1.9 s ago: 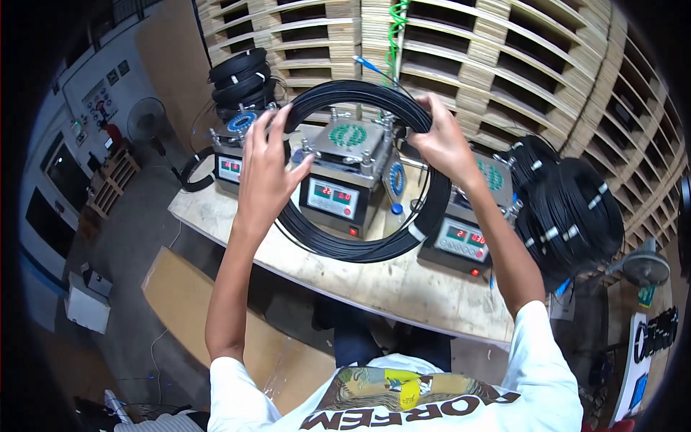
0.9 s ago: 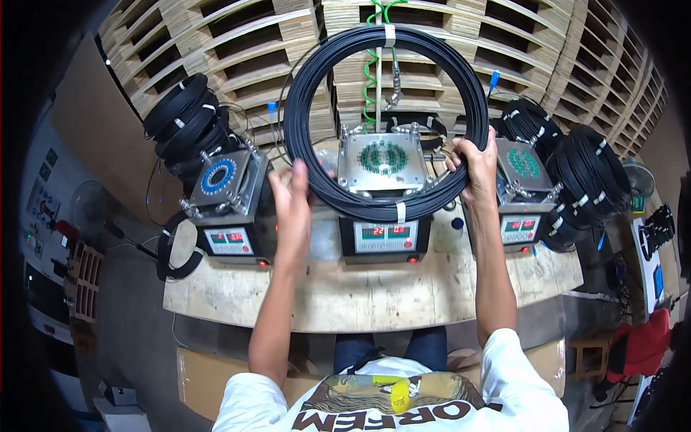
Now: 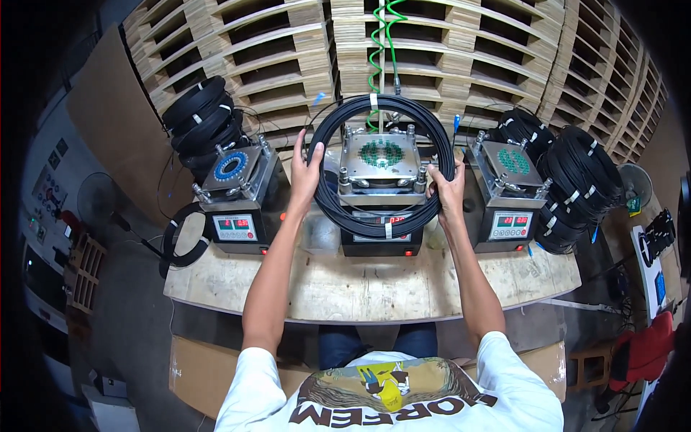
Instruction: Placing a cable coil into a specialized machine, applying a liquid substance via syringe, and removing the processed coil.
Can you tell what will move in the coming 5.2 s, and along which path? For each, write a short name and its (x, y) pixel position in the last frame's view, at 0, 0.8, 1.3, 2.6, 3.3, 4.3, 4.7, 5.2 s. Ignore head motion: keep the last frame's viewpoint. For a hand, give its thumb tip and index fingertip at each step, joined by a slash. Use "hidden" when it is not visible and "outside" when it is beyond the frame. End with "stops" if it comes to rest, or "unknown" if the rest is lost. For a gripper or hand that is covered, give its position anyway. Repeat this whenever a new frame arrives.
black cable coil with blue connectors: (381, 166) (386, 201) stops
left hand: (321, 144)/(304, 131) (328, 176)/(317, 165) (309, 163)/(312, 162) (311, 138)/(315, 136) (330, 139)/(336, 134) (371, 129)/(370, 130) (340, 114)/(347, 110) (362, 109)/(366, 112)
right hand: (431, 167)/(445, 160) (451, 196)/(445, 198) (448, 178)/(443, 178) (440, 142)/(438, 144) (437, 140)/(437, 142) (402, 117)/(405, 120) (412, 115)/(410, 113) (418, 105)/(414, 97)

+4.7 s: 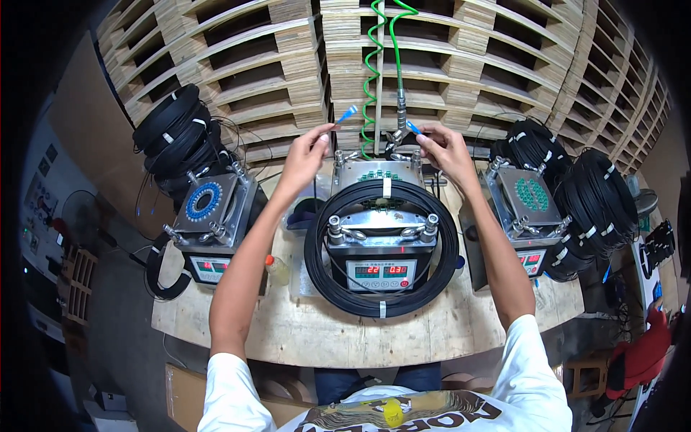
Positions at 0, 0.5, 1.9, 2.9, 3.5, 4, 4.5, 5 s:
left hand: (328, 136)/(338, 130) (356, 131)/(362, 133) (359, 160)/(358, 152) (372, 170)/(375, 162) (370, 169)/(371, 165) (390, 153)/(378, 163) (384, 152)/(382, 163) (393, 156)/(394, 162)
right hand: (419, 137)/(416, 133) (427, 124)/(421, 113) (395, 171)/(396, 167) (394, 175)/(391, 166) (393, 174)/(392, 166) (407, 143)/(406, 142) (401, 151)/(409, 154) (422, 146)/(417, 150)

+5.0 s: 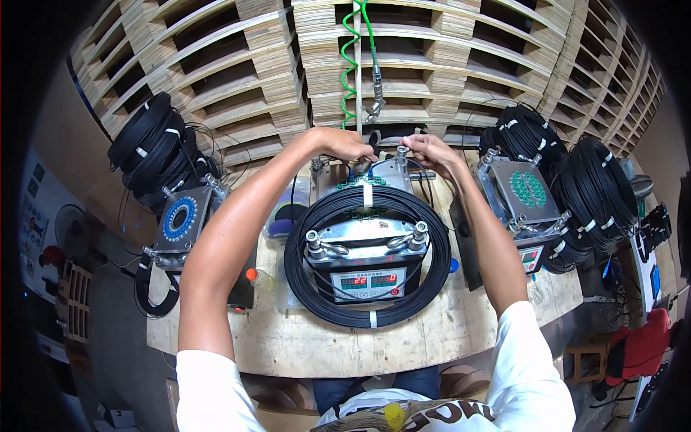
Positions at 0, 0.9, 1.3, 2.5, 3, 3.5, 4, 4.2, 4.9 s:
left hand: (371, 155)/(374, 160) (373, 155)/(372, 165) (339, 156)/(343, 157) (305, 149)/(306, 152) (295, 176)/(293, 165) (322, 262)/(318, 249) (308, 260)/(300, 240) (302, 257)/(295, 238) (297, 248)/(290, 255)
right hand: (403, 142)/(398, 145) (403, 144)/(396, 136) (390, 173)/(396, 131) (392, 169)/(401, 135) (393, 167)/(408, 133) (452, 190)/(456, 167) (433, 231)/(434, 208) (430, 235)/(433, 210) (395, 261)/(402, 247)

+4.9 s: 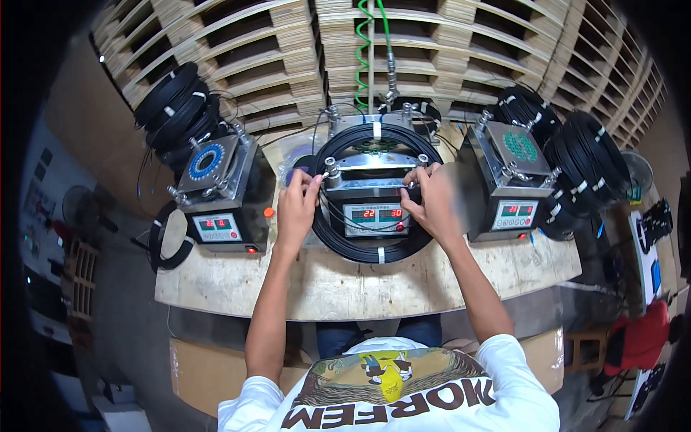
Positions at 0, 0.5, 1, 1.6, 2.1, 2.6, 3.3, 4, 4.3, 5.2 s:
left hand: (319, 178)/(311, 186) (318, 178)/(311, 186) (319, 178)/(312, 186) (320, 192)/(309, 178) (337, 219)/(302, 197) (336, 222)/(302, 198) (296, 173)/(310, 168) (299, 175)/(317, 179) (302, 173)/(319, 183) (303, 171)/(311, 166)
right hand: (404, 194)/(409, 181) (440, 172)/(440, 169) (437, 172)/(443, 167) (419, 213)/(433, 190) (398, 234)/(407, 197) (403, 231)/(418, 188) (442, 160)/(429, 165) (449, 162)/(437, 164) (450, 168)/(440, 164) (445, 165)/(435, 157)

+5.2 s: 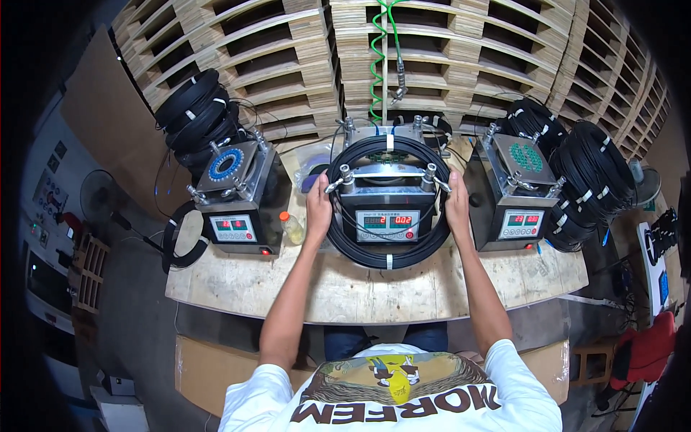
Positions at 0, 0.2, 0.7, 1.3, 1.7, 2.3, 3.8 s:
left hand: (321, 177)/(329, 173) (326, 180)/(331, 172) (328, 173)/(334, 166) (327, 176)/(334, 169) (323, 179)/(321, 169) (329, 180)/(325, 177) (337, 122)/(337, 129)
right hand: (455, 175)/(447, 167) (458, 170)/(449, 160) (459, 177)/(450, 167) (459, 174)/(450, 166) (460, 174)/(455, 165) (452, 170)/(454, 180) (444, 121)/(435, 126)

